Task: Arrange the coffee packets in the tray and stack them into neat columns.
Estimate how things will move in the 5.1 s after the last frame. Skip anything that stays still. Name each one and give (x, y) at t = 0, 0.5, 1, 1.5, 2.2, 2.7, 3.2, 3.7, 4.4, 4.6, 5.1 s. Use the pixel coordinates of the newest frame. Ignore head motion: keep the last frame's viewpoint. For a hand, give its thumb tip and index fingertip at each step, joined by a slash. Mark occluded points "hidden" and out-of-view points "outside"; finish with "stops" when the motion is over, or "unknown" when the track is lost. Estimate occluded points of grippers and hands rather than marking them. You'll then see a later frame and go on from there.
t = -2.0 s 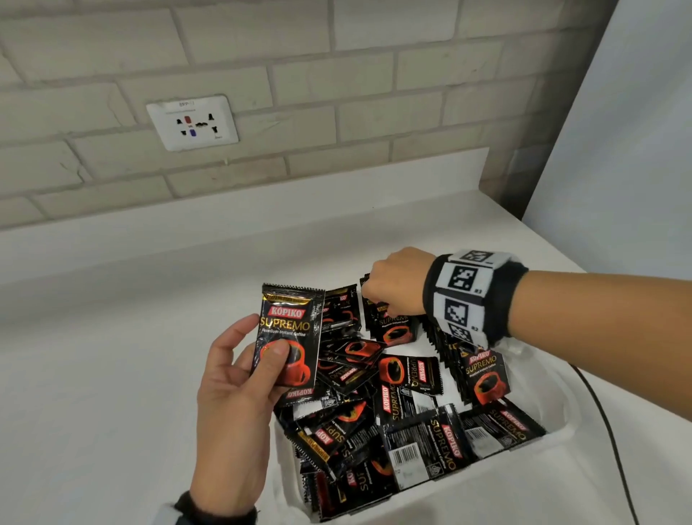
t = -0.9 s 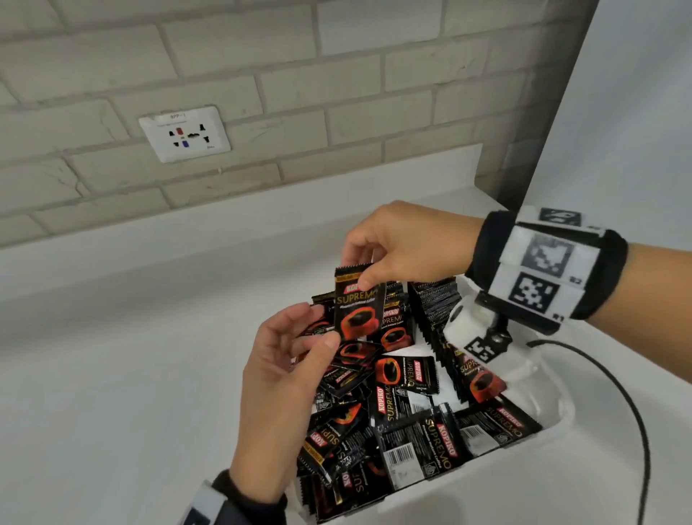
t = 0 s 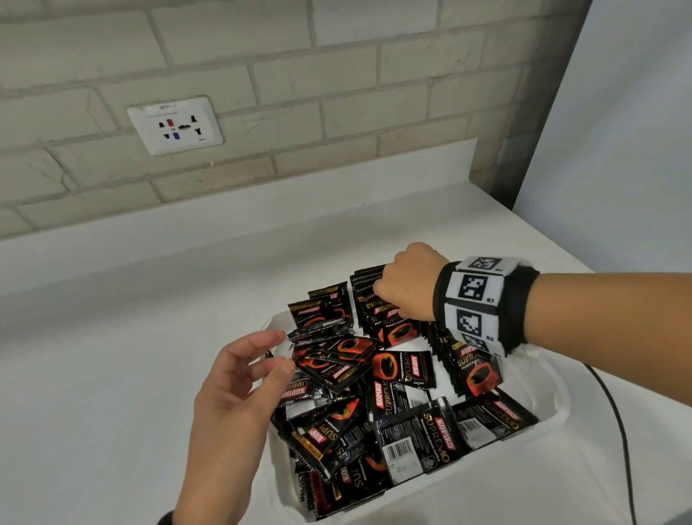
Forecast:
handful of black coffee packets: (417, 438) (417, 438) (417, 438) (417, 438) (417, 444) (438, 433) (448, 442) (447, 452) (469, 440) (468, 441) (458, 447)
left hand: (288, 362)/(281, 340) (289, 370)/(283, 349) (378, 474)/(382, 349) (433, 422)/(415, 370) (438, 406)/(415, 353) (454, 456)/(427, 396) (465, 465)/(433, 418) (449, 480)/(427, 416) (474, 449)/(445, 421) (469, 452)/(442, 420) (439, 435)/(451, 410)
right hand: (397, 288)/(402, 295) (382, 295)/(392, 269) (528, 493)/(470, 441) (499, 441)/(490, 459) (474, 390)/(471, 398) (475, 380)/(449, 382) (473, 379)/(442, 384) (467, 375)/(438, 378) (467, 378)/(437, 379) (466, 380)/(437, 380) (473, 375)/(439, 376)

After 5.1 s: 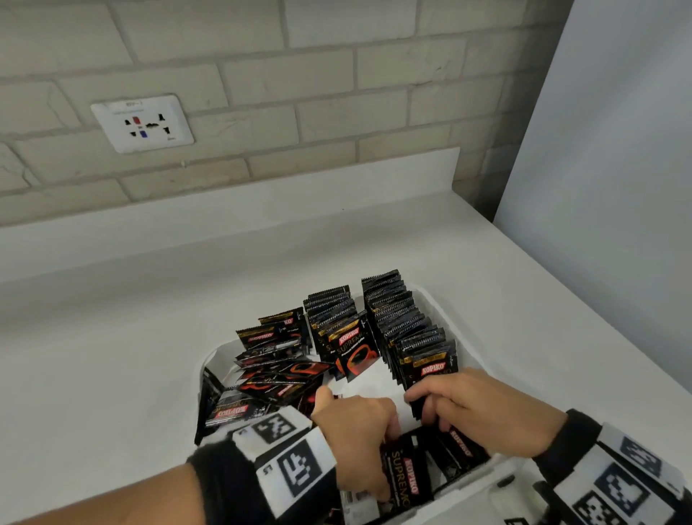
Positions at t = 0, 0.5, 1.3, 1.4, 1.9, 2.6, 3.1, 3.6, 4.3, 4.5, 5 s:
handful of black coffee packets: (401, 473) (378, 489) (316, 369) (294, 353) (205, 388) (231, 435) (248, 409) (264, 385) (271, 365) (290, 381) (278, 387)
black Kopiko coffee packet: (456, 451) (432, 465) (435, 453) (435, 453) (373, 482) (381, 470) (370, 462) (393, 429) (391, 419) (377, 387) (340, 394)
black Kopiko coffee packet: hidden hidden (380, 483) (380, 483) (375, 478) (369, 472) (354, 471) (318, 362) (339, 389) (330, 352) (292, 366)
left hand: (386, 458)/(402, 432) (356, 472)/(394, 446) (332, 382)/(343, 335) (308, 363)/(310, 312) (200, 430)/(232, 357) (218, 505)/(260, 392) unknown
right hand: (428, 395)/(395, 395) (421, 450)/(391, 433) (422, 440)/(416, 446) (419, 433)/(419, 437) (352, 476)/(343, 438) (378, 461)/(342, 415) (347, 460)/(331, 428) (357, 392)/(346, 374) (341, 382)/(349, 341) (339, 347)/(344, 317) (321, 334)/(318, 328)

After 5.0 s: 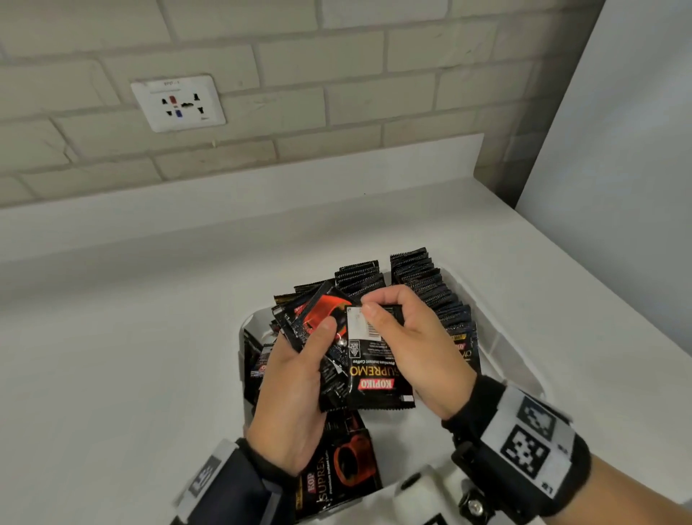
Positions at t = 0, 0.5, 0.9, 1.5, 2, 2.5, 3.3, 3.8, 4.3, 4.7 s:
handful of black coffee packets: (321, 349) (347, 375) (325, 373) (318, 355) (228, 339) (233, 344) (321, 323) (311, 322) (301, 316) (198, 321)
black Kopiko coffee packet: (378, 357) (421, 275) (348, 353) (352, 347) (381, 311) (376, 322) (378, 328) stops
black Kopiko coffee packet: (333, 330) (365, 365) (318, 334) (308, 327) (235, 323) (245, 331) (347, 300) (398, 277) (363, 269) (402, 271)
black Kopiko coffee packet: hidden hidden hidden hidden hidden hidden hidden (332, 301) (383, 289) (398, 273)
left hand: (339, 318)/(347, 303) (355, 345)/(358, 338) (318, 326)/(348, 320) (331, 335)/(333, 310) (206, 310)/(233, 295) (217, 315)/(244, 296) (324, 303)/(332, 284) (320, 320)/(326, 290) (318, 319)/(308, 280) (214, 315)/(203, 284)
right hand: (360, 302)/(358, 296) (409, 254)/(433, 241) (338, 421)/(333, 388) (356, 332)/(343, 278) (376, 274)/(374, 278) (370, 294)/(369, 301) (342, 313)/(344, 295) (384, 279)/(372, 275) (374, 298)/(372, 278) (401, 279)/(400, 265)

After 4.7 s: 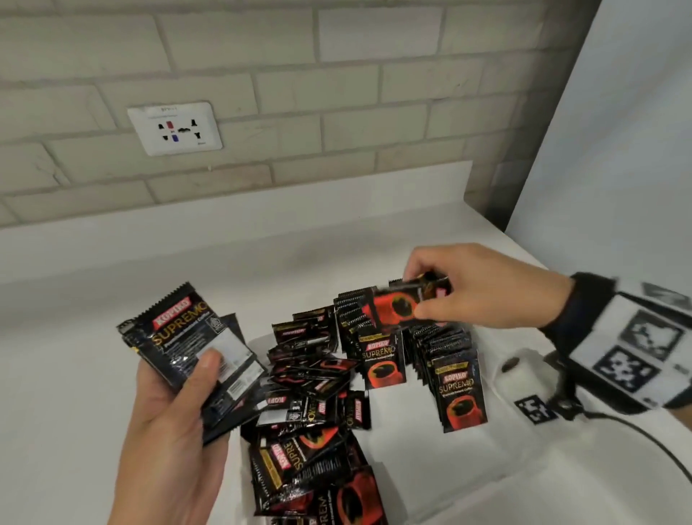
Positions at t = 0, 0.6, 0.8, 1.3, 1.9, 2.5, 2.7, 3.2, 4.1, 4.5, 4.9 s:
handful of black coffee packets: (197, 357) (230, 366) (312, 362) (333, 365) (323, 391) (324, 412) (327, 378) (261, 344) (286, 343) (342, 352) (336, 370)
black Kopiko coffee packet: (405, 301) (381, 303) (374, 334) (362, 360) (361, 373) (361, 391) (362, 383) (389, 366) (385, 366) hidden hidden
black Kopiko coffee packet: (402, 303) (385, 307) (378, 336) (364, 355) (359, 371) (360, 389) (362, 382) (391, 368) (385, 367) hidden hidden
pair of black coffee packets: hidden hidden hidden hidden hidden hidden hidden (263, 344) (287, 332) (346, 336) (361, 326)
left hand: (213, 349)/(203, 318) (252, 374)/(252, 327) (340, 380)/(283, 297) (354, 347)/(373, 372) (334, 334)/(362, 361) (352, 357)/(364, 373) (365, 361)/(372, 350) (278, 348)/(288, 316) (305, 355)/(292, 288) (363, 367)/(318, 274) (361, 376)/(280, 281)
right hand: (405, 308)/(405, 295) (381, 300)/(357, 279) (386, 342)/(362, 304) (364, 360)/(339, 300) (343, 345)/(335, 321) (338, 375)/(314, 333) (340, 369)/(353, 347) (383, 355)/(385, 347) (343, 331)/(358, 315) (342, 336)/(364, 326) (366, 318)/(363, 330)

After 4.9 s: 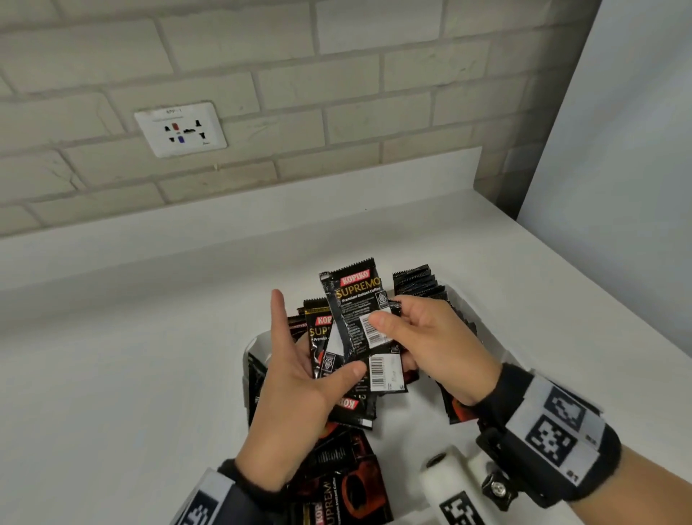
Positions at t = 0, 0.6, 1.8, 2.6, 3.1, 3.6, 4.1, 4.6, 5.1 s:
handful of black coffee packets: (337, 363) (310, 346) (326, 381) (296, 343) (262, 344) (281, 343) (291, 349) (314, 329) (356, 325)
pair of black coffee packets: (362, 319) (372, 345) (337, 345) (393, 355) (385, 364) (389, 359) (399, 369) stops
black Kopiko coffee packet: hidden hidden hidden (305, 348) (272, 350) (292, 350) (299, 354) (379, 284) (364, 322)
left hand: (362, 368)/(281, 277) (351, 350)/(274, 284) (333, 347)/(348, 355) (320, 339)/(327, 316) (281, 339)/(291, 314) (298, 343)/(309, 319) (303, 352)/(295, 291) (336, 334)/(308, 274) (353, 327)/(329, 261)
right hand: (367, 311)/(364, 323) (378, 349)/(369, 312) (353, 343)/(327, 307) (384, 339)/(397, 322) (367, 348)/(366, 334) (369, 353)/(372, 323) (363, 341)/(359, 303) (376, 290)/(384, 280) (396, 320)/(362, 317)

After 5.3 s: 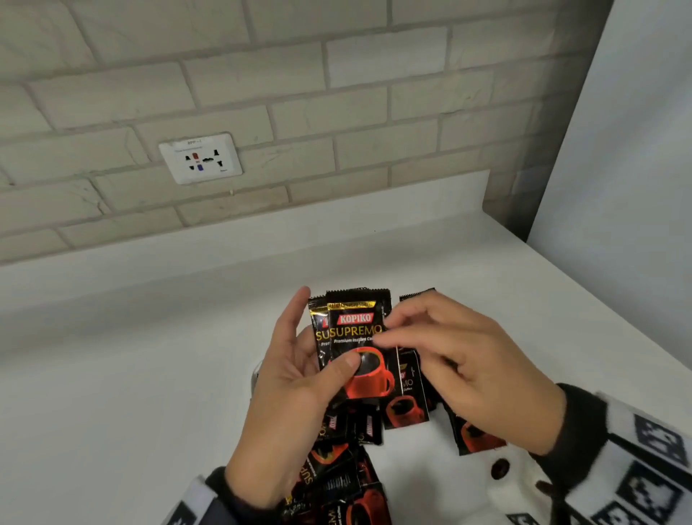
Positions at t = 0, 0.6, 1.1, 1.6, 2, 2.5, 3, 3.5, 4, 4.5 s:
handful of black coffee packets: (353, 346) (381, 345) (401, 399) stops
black Kopiko coffee packet: (362, 346) (383, 346) (403, 400) stops
small bunch of black coffee packets: hidden hidden (318, 400) (318, 400) (318, 400) (318, 400) (338, 384) (340, 382) (345, 378) (326, 364)
left hand: (360, 367)/(320, 283) (377, 357)/(330, 268) (313, 392)/(287, 307) (342, 400)/(334, 338) (291, 394)/(290, 347) (297, 414)/(315, 375) (345, 421)/(346, 339) (337, 391)/(336, 356) (329, 381)/(339, 358) (317, 367)/(344, 343)
right hand: (417, 344)/(366, 334) (370, 342)/(353, 319) (395, 382)/(391, 377) (387, 384)/(382, 354) (392, 359)/(395, 335) (457, 524)/(442, 479) (472, 501)/(478, 507) outside/(452, 494) outside outside/(460, 495)

